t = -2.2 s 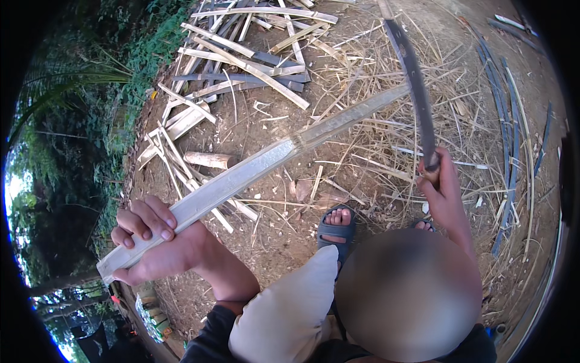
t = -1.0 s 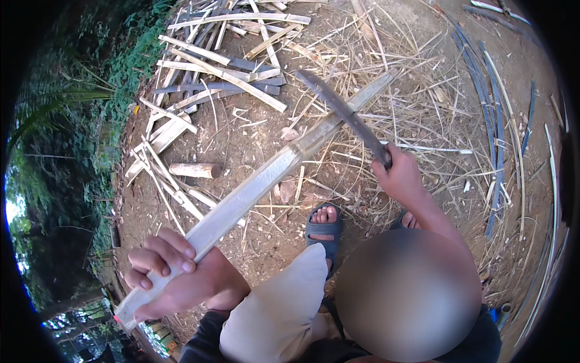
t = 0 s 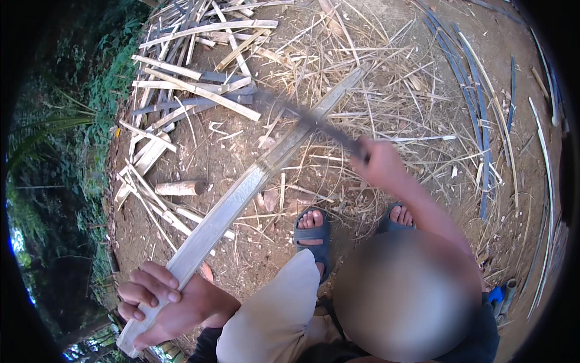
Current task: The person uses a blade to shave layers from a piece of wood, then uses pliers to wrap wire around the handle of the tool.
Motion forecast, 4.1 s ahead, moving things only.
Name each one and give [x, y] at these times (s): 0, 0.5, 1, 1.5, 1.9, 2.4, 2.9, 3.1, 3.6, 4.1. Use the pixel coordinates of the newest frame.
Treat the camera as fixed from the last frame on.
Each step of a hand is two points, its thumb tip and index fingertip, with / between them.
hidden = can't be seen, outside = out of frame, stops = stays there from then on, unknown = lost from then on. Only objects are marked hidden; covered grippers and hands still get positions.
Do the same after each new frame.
long split bamboo slat: [257, 174] [264, 175] [258, 174] [265, 187] [257, 229] [277, 202] [286, 188] [270, 209] [280, 185] [275, 181]
machete with holed blade and wooden handle: [322, 125] [364, 98] [390, 98] [281, 214] [300, 195] [281, 240] [338, 126] [303, 184] [365, 98] [291, 219]
left hand: [138, 354]/[144, 313] [145, 353]/[151, 307] [141, 351]/[146, 309] outside/[158, 337] outside/[181, 343] outside/[189, 346] outside/[187, 341] outside/[188, 348] outside/[180, 340] outside/[170, 322]
right hand: [353, 158]/[360, 149] [379, 134]/[385, 133] [402, 123]/[410, 126] [344, 224]/[342, 206] [349, 213]/[356, 194] [343, 241]/[347, 216] [367, 167]/[375, 157] [356, 197]/[366, 184] [379, 122]/[384, 123] [348, 212]/[349, 195]

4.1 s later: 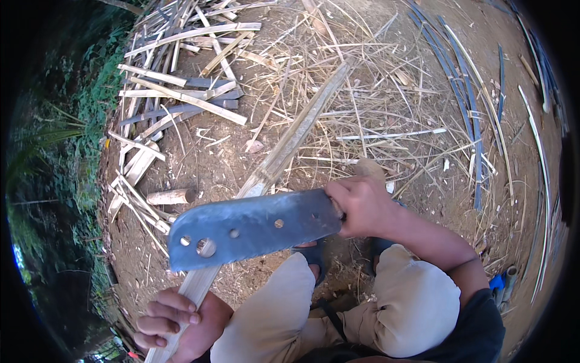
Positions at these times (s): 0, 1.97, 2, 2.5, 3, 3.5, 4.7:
long split bamboo slat: [256, 185] [215, 171] [214, 173] [229, 172] [234, 193] [247, 179] [240, 173]
machete with holed blade and wooden handle: [276, 222] [294, 144] [280, 155] [253, 201] [281, 168] [267, 210] [376, 80]
left hand: outside/[162, 336] [108, 274]/[109, 264] [109, 276]/[110, 266] [115, 303]/[112, 286] [128, 316]/[133, 302] [132, 344]/[157, 329] [113, 315]/[140, 308]
right hand: [335, 211]/[335, 194] [336, 192]/[346, 175] [328, 198]/[338, 178] [314, 220]/[319, 198] [319, 211]/[333, 191] [328, 221]/[336, 199] [383, 97]/[393, 104]

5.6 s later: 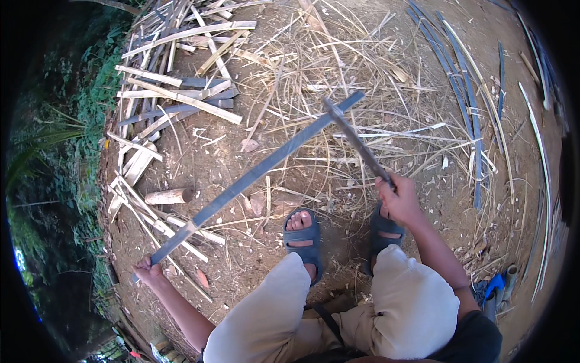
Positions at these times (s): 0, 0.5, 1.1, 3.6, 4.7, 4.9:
long split bamboo slat: [247, 180] [263, 196] [263, 193] [266, 194] [273, 195] [274, 197]
machete with holed blade and wooden handle: [361, 148] [379, 140] [372, 146] [364, 151] [343, 170] [356, 158]
left hand: [131, 266]/[140, 269] [160, 262]/[169, 266] [159, 261]/[168, 265] [176, 267]/[178, 269] [174, 269]/[180, 263] [176, 266]/[184, 264]
right hand: [378, 179]/[381, 187] [389, 143]/[389, 152] [380, 151]/[383, 159] [368, 160]/[370, 166] [351, 173]/[356, 180] [358, 168]/[362, 177]

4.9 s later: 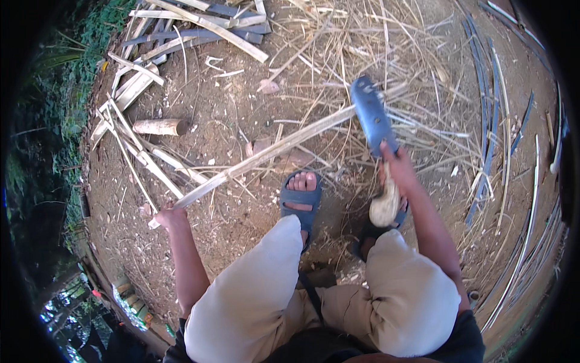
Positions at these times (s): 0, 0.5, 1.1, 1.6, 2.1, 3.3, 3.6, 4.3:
long split bamboo slat: [272, 151] [289, 148] [307, 134] [327, 134] [336, 134] [319, 135] [320, 141] [336, 149]
machete with holed blade and wooden handle: [378, 134] [344, 155] [367, 134] [315, 173] [390, 142] [438, 132] [409, 141] [387, 154]
left hand: [151, 208]/[160, 207] [178, 205]/[183, 201] [193, 185]/[208, 176] [213, 174]/[229, 165] [228, 175]/[242, 177] [206, 195]/[199, 188] [213, 199]/[206, 190] [244, 200]/[236, 193]
right hand: [378, 145]/[377, 155] [360, 160]/[361, 170] [365, 152]/[365, 159] [332, 181]/[335, 178] [389, 152]/[389, 159] [436, 140]/[431, 148] [413, 152]/[411, 160] [397, 165]/[397, 174]

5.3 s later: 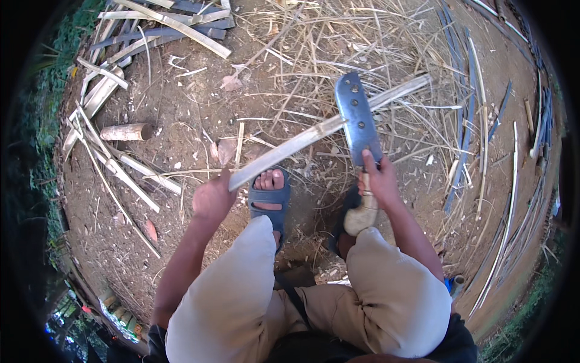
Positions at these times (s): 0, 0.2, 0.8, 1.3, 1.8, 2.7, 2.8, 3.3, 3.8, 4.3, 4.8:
long split bamboo slat: [321, 130] [320, 126] [319, 125] [316, 136] [312, 125] [318, 123] [319, 124] [316, 125] [314, 128] [309, 136] [305, 129]
machete with holed blade and wooden handle: [361, 136] [368, 131] [363, 130] [340, 142] [334, 133] [367, 124] [375, 126] [343, 136] [316, 149] [325, 142] [363, 126]
left hand: [236, 183]/[227, 176] [237, 184]/[227, 173] [232, 181]/[223, 177] [233, 183]/[225, 177] [230, 179]/[222, 173] [232, 179]/[224, 170] [231, 179]/[223, 170] [229, 179]/[221, 169] [233, 181]/[224, 172] [224, 185]/[220, 203] [215, 175]/[214, 190]
right hand: [368, 148]/[367, 154] [372, 142]/[369, 154] [356, 146]/[355, 155] [349, 152]/[348, 162] [351, 142]/[350, 153] [366, 137]/[364, 146] [363, 140]/[362, 147] [350, 147]/[350, 158] [329, 157]/[333, 170] [339, 151]/[340, 160] [356, 139]/[353, 151]

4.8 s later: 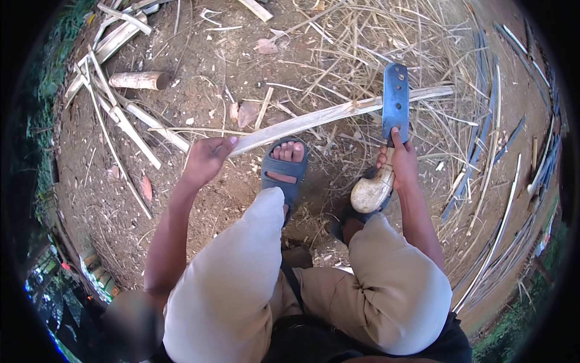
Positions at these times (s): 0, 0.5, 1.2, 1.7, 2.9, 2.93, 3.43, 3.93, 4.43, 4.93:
long split bamboo slat: [337, 113] [311, 89] outside hidden [347, 130] [347, 130] [357, 125] [342, 136] [350, 122] [337, 139]
machete with holed blade and wooden handle: [395, 123] [424, 122] [433, 154] [433, 154] [431, 148] [432, 148] [372, 156] [388, 136] [361, 149] [380, 143]
left hand: [238, 139]/[231, 156] [155, 115]/[148, 135] unknown
right hand: [384, 133]/[377, 145] [415, 130]/[410, 137] [420, 84]/[440, 65] [378, 27]/[350, 39] [410, 167]/[408, 158] [410, 167]/[408, 159] [394, 190]/[402, 172] [406, 170]/[409, 164] [390, 172]/[391, 162] [408, 163]/[410, 157]

